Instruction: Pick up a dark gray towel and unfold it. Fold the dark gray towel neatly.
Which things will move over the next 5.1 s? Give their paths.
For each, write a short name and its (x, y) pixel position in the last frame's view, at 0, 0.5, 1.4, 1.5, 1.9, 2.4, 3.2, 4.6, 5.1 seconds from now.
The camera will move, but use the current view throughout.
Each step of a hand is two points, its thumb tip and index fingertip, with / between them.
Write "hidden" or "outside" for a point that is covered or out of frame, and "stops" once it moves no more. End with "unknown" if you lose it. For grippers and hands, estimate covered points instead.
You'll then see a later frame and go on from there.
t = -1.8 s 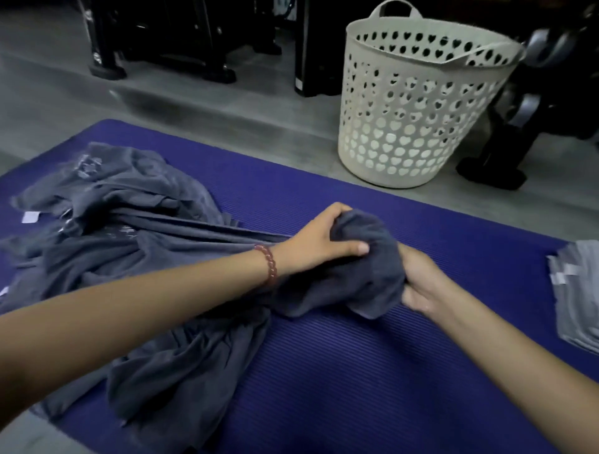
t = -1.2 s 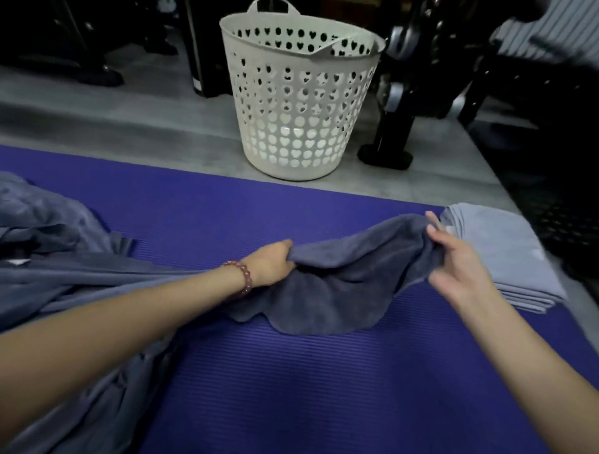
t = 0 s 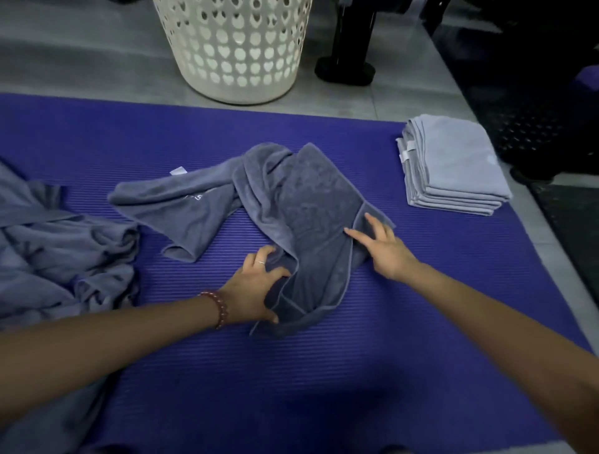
dark gray towel: (281, 206) (279, 219) (274, 245) (272, 247) (274, 246) (273, 250) (270, 252) (276, 235) (282, 260)
left hand: (278, 319)/(287, 271) (213, 303)/(224, 283) (193, 339)/(191, 302) (191, 338)/(186, 301) (211, 364)/(181, 310) (171, 392)/(190, 344) (165, 395)/(169, 355) (224, 127)/(232, 110) (286, 195)/(264, 175)
right hand: (382, 256)/(347, 229) (378, 317)/(376, 309) (388, 335)/(398, 332) (383, 340)/(391, 335) (395, 316)/(386, 319) (392, 343)/(392, 333) (393, 353)/(391, 344) (307, 188)/(282, 181) (296, 181)/(316, 160)

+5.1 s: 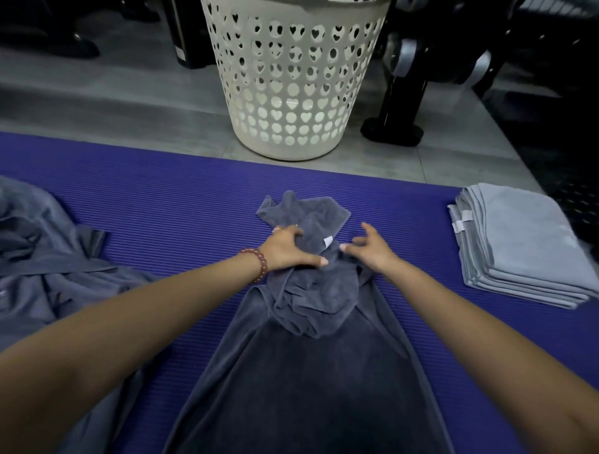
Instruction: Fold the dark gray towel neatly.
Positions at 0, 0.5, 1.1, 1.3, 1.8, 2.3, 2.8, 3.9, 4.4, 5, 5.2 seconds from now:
dark gray towel: (314, 337) (337, 290) (324, 366) (321, 361) (313, 337) (317, 329) (343, 282) (337, 400) (336, 406) (333, 416) (334, 412)
left hand: (326, 265)/(303, 238) (259, 138)/(271, 129) (282, 309)/(279, 296) (306, 322)/(306, 273) (268, 267)/(279, 255) (252, 220)/(255, 223) (235, 89)/(245, 98) outside outside outside outside
right hand: (337, 247)/(359, 225) (423, 197)/(422, 184) (394, 273)/(396, 260) (354, 252)/(370, 226) (334, 227)/(347, 209) (370, 220)/(375, 225) (530, 159)/(545, 151) outside outside outside outside

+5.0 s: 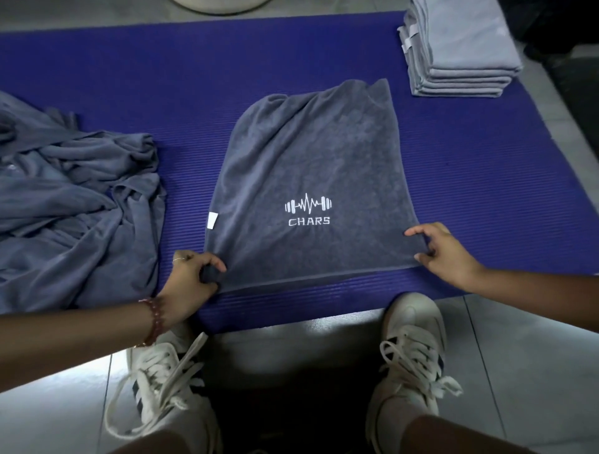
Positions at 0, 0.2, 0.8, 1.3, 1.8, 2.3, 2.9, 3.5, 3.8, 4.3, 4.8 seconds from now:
dark gray towel: (311, 187) (312, 187) (306, 135) outside (292, 107) (291, 113) (291, 114) (293, 118) outside (304, 24) (299, 145)
left hand: (213, 287)/(225, 269) (216, 288)/(222, 259) (177, 92)/(204, 69) outside (210, 172)/(208, 169) (209, 193)/(195, 186) (204, 191)/(195, 193) (197, 172)/(192, 160) outside (157, 38)/(185, 39) (197, 235)/(209, 228)
right hand: (417, 257)/(407, 234) (405, 257)/(402, 232) (405, 67)/(407, 57) outside (401, 155)/(402, 145) (400, 181)/(405, 169) (391, 173)/(391, 173) (398, 173)/(401, 174) outside (459, 45)/(438, 40) (414, 211)/(412, 211)

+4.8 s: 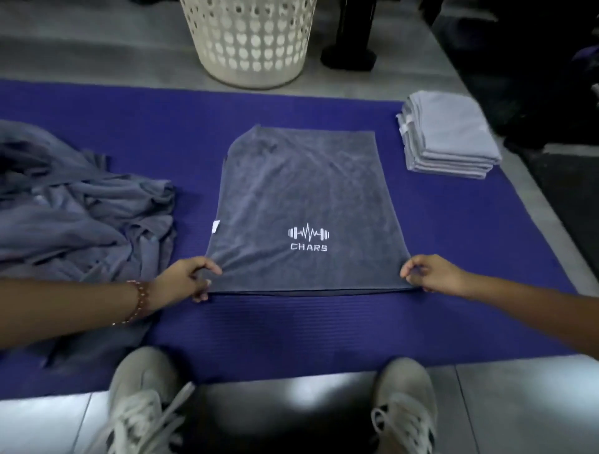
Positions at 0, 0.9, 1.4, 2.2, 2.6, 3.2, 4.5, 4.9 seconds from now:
dark gray towel: (305, 208) (304, 226) (306, 229) (310, 219) (309, 224) (309, 223) (306, 234) (307, 231)
left hand: (200, 282)/(212, 275) (249, 266)/(250, 237) (265, 153)/(257, 136) (256, 170)/(258, 171) (257, 177)/(254, 176) (245, 142)/(247, 137) (240, 139)/(228, 130) (219, 137)/(221, 130)
right hand: (408, 279)/(405, 279) (340, 281)/(335, 242) (314, 169)/(323, 153) (313, 167)/(321, 150) (313, 168)/(322, 150) (314, 167)/(323, 152) (357, 155)/(363, 141) (367, 152)/(378, 134)

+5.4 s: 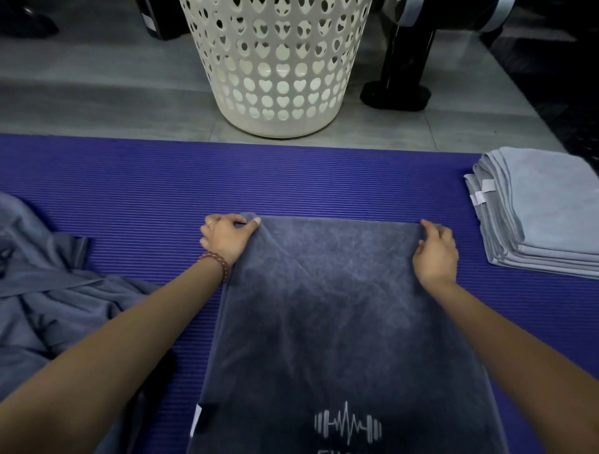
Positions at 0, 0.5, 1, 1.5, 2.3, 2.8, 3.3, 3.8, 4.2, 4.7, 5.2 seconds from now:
dark gray towel: (342, 342) (340, 342) (342, 338) (342, 338) (342, 338) (342, 338) (341, 349) (362, 253) (364, 284) (357, 306) (361, 405)
left hand: (257, 217)/(247, 224) (237, 209)/(233, 218) (283, 263)/(285, 237) (294, 264)/(276, 234) outside/(284, 448) (239, 366)/(241, 336) (237, 342)/(242, 325) (188, 189)/(196, 178) (221, 306)/(212, 306) (236, 341)/(228, 332) (219, 401)/(211, 382)
right hand: (423, 240)/(429, 220) (439, 231)/(438, 218) (370, 273)/(367, 241) (377, 260)/(396, 232) outside (458, 389)/(462, 339) (464, 368)/(454, 337) (594, 217)/(595, 188) (545, 340)/(547, 344) (496, 376)/(501, 362) (509, 440)/(495, 439)

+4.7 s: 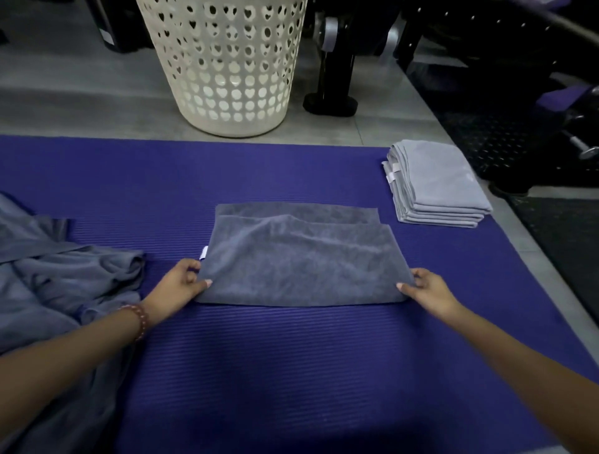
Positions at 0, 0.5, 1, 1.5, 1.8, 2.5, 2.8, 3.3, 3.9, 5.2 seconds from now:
dark gray towel: (302, 256) (307, 321) (308, 322) (305, 311) (305, 305) stops
left hand: (208, 283)/(202, 276) (197, 324)/(191, 311) (226, 275)/(220, 279) (210, 264)/(203, 268) (207, 251)/(201, 255) (213, 253)/(202, 251) (256, 342)/(258, 305) (256, 294)/(254, 263) (251, 281)/(245, 247) (251, 280)/(244, 244)
right hand: (396, 288)/(400, 280) (396, 314)/(397, 329) (385, 287)/(387, 286) (388, 260)/(389, 267) (399, 249)/(401, 258) (390, 253)/(401, 255) (328, 326)/(327, 293) (335, 283)/(338, 250) (337, 256)/(339, 253) (358, 285)/(374, 255)

